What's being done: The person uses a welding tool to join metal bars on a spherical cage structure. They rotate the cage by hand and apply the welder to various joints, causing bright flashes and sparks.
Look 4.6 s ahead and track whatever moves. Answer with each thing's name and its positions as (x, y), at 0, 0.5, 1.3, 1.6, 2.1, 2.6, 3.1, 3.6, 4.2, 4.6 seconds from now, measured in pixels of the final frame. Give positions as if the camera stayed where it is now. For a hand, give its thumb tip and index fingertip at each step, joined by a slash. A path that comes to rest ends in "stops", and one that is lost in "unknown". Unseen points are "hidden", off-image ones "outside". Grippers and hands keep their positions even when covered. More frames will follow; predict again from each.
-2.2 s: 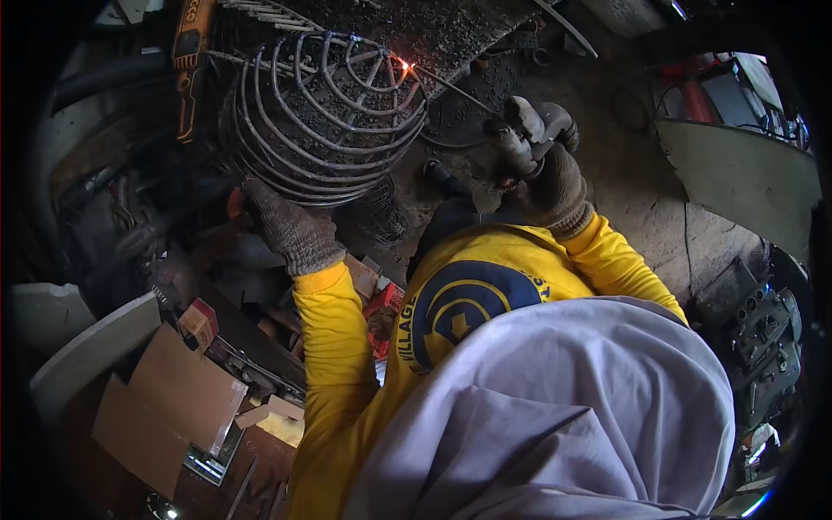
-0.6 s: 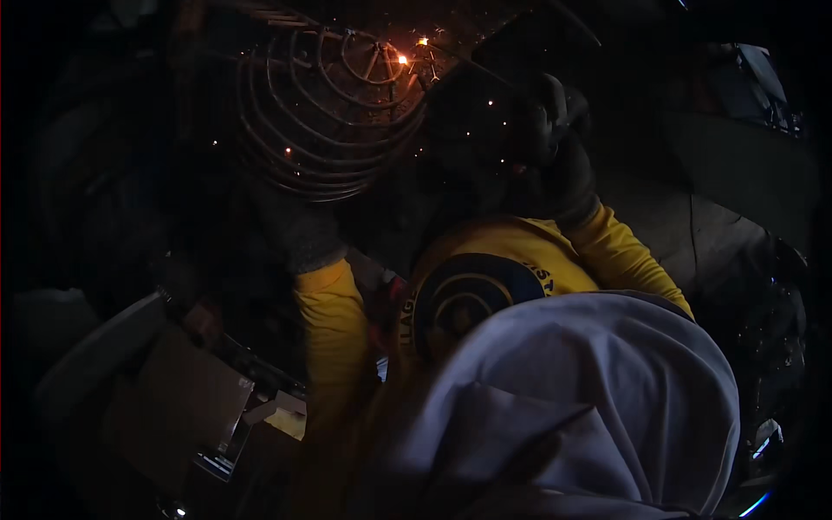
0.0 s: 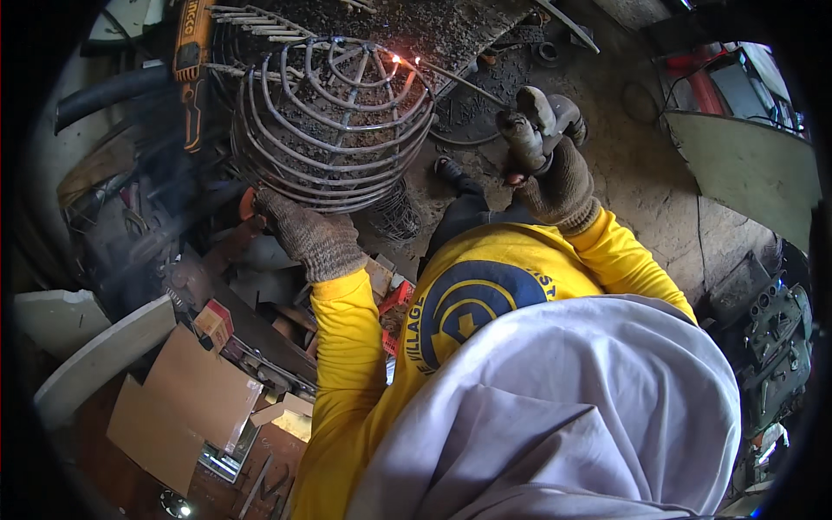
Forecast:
welding electrode holder with rod: (534, 130) (528, 132) (542, 125) (548, 122) (522, 136) (518, 133) (540, 123) (525, 132) (525, 144) (522, 146)
left hand: (265, 184)/(274, 162) (270, 196)/(276, 172) (275, 200)/(284, 171) (275, 193)/(281, 163) (263, 197)/(281, 161) (268, 201)/(279, 166) (272, 194)/(284, 151) (266, 196)/(281, 160) stops
right hand: (511, 175)/(522, 129) (503, 184)/(522, 137) (518, 180)/(514, 133) (517, 177)/(530, 131) (503, 187)/(517, 145) (502, 181)/(494, 135) (517, 177)/(522, 136) (507, 187)/(521, 143) (500, 188)/(514, 145) (498, 188)/(510, 145)

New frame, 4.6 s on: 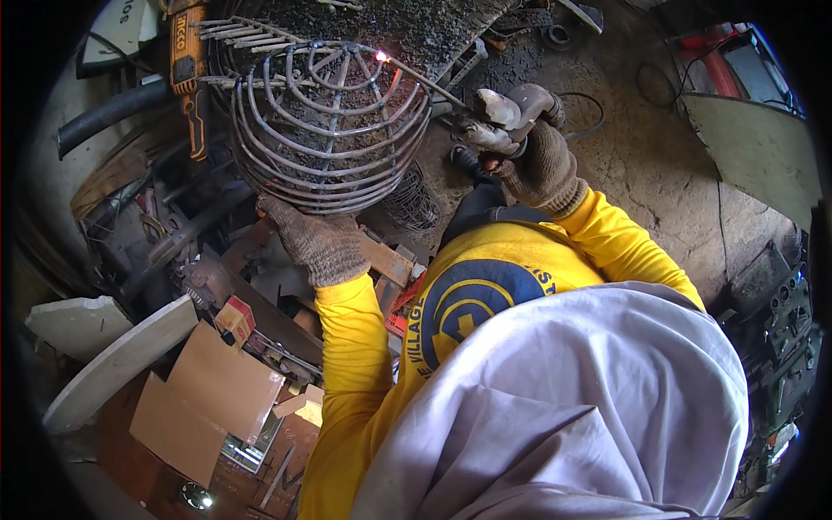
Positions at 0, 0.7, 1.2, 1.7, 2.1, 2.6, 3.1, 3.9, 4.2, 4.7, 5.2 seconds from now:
welding electrode holder with rod: (507, 123) (500, 119) (512, 122) (503, 119) (504, 118) (516, 124) (516, 125) (519, 122) (516, 122) (519, 118) (522, 114)
right hand: (484, 168)/(495, 123) (491, 156)/(494, 101) (495, 162)/(496, 123) (482, 167)/(496, 116) (484, 168)/(497, 119) (495, 174)/(510, 129) (493, 174)/(499, 131) (501, 164)/(509, 125) (494, 175)/(505, 129) (504, 171)/(490, 141) (508, 162)/(511, 123)

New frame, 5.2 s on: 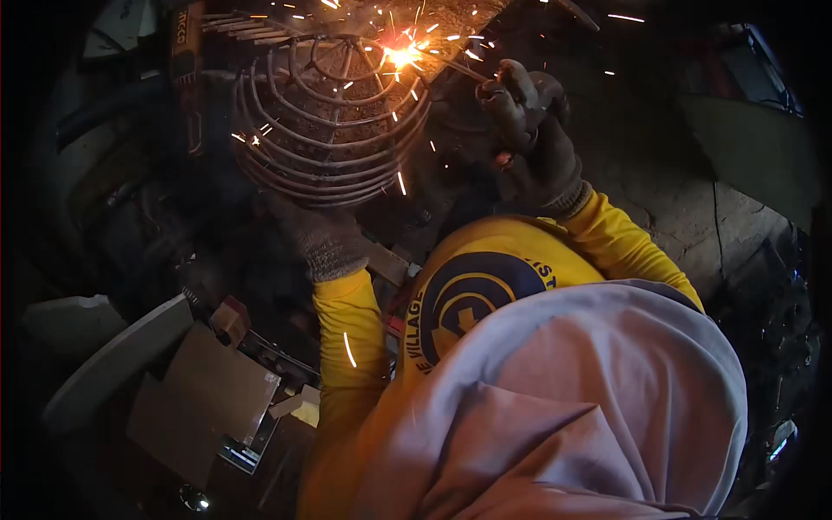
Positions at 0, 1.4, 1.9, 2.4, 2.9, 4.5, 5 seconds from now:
dome-shaped metal bar cage: (331, 121) hidden (338, 120) (351, 121) (356, 122) (369, 117) (363, 119)
right hand: (504, 153)/(507, 115) (497, 148)/(492, 123) (505, 160)/(512, 119) (500, 164)/(513, 120) (495, 167)/(506, 126) (515, 160)/(522, 120) (504, 162)/(508, 109)

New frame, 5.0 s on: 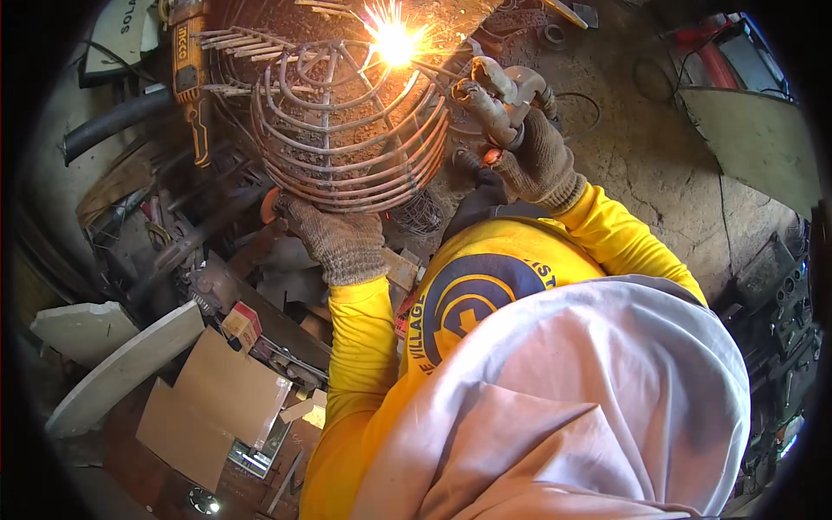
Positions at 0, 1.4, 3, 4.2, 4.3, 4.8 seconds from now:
welding electrode holder with rod: (498, 103) (517, 115) (524, 116) (540, 112) (530, 112) (520, 113)
left hand: (283, 192)/(304, 155) (284, 185)/(305, 148) (287, 182)/(308, 145) (295, 181)/(314, 140) (289, 181)/(309, 143) (287, 187)/(307, 151)
right hand: (483, 159)/(486, 106) (502, 168)/(517, 124) (503, 158)/(515, 117) (513, 148)/(516, 107) (510, 159)/(519, 117) (501, 167)/(516, 121)

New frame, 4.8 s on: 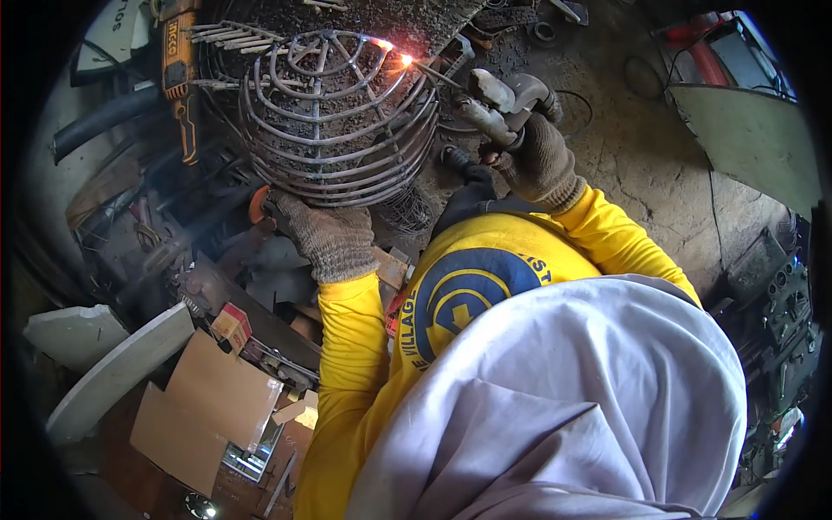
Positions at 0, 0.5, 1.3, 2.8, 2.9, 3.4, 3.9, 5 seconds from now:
right hand: (484, 161)/(498, 115) (484, 145)/(491, 112) (488, 161)/(503, 113) (491, 151)/(500, 110) (488, 154)/(499, 111) (490, 156)/(489, 123) (492, 148)/(479, 119) (489, 155)/(502, 111)

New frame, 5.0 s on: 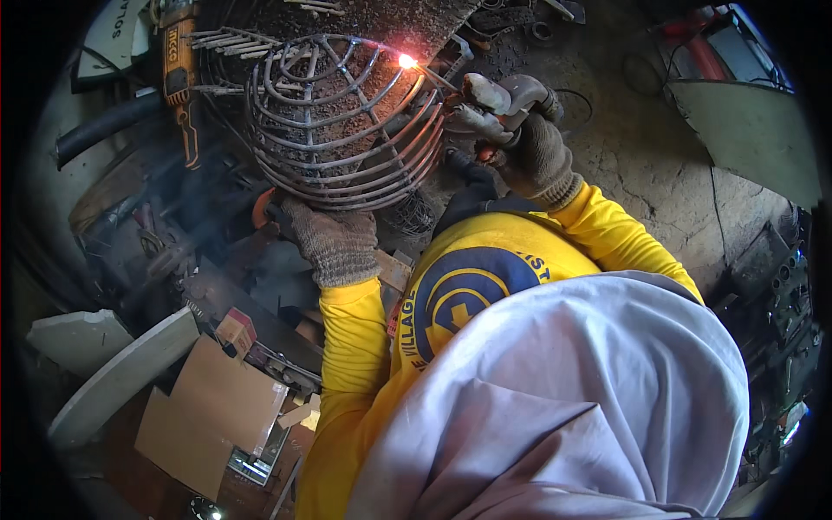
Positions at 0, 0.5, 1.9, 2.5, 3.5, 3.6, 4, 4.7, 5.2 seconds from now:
dome-shaped metal bar cage: (345, 122) (344, 121) (325, 151) (304, 134) (310, 175) (321, 170) (331, 164) stops
welding electrode holder with rod: (498, 109) (513, 105) (546, 73) (566, 62) (506, 92) (503, 105) (499, 105) (455, 107) (452, 108)
left hand: (281, 183)/(301, 153) (274, 180)/(297, 147) (249, 199)/(271, 168) (235, 207)/(253, 157) (282, 221)/(292, 196) (282, 224)/(292, 194) (292, 230)/(310, 193) stops
right hand: (483, 155)/(494, 111) (486, 158)/(504, 110) (525, 127)/(541, 91) (554, 122)/(565, 85) (521, 171)/(527, 116) (517, 180)/(518, 127) (502, 181)/(513, 124) (469, 164)/(469, 124) (467, 156)/(466, 124)

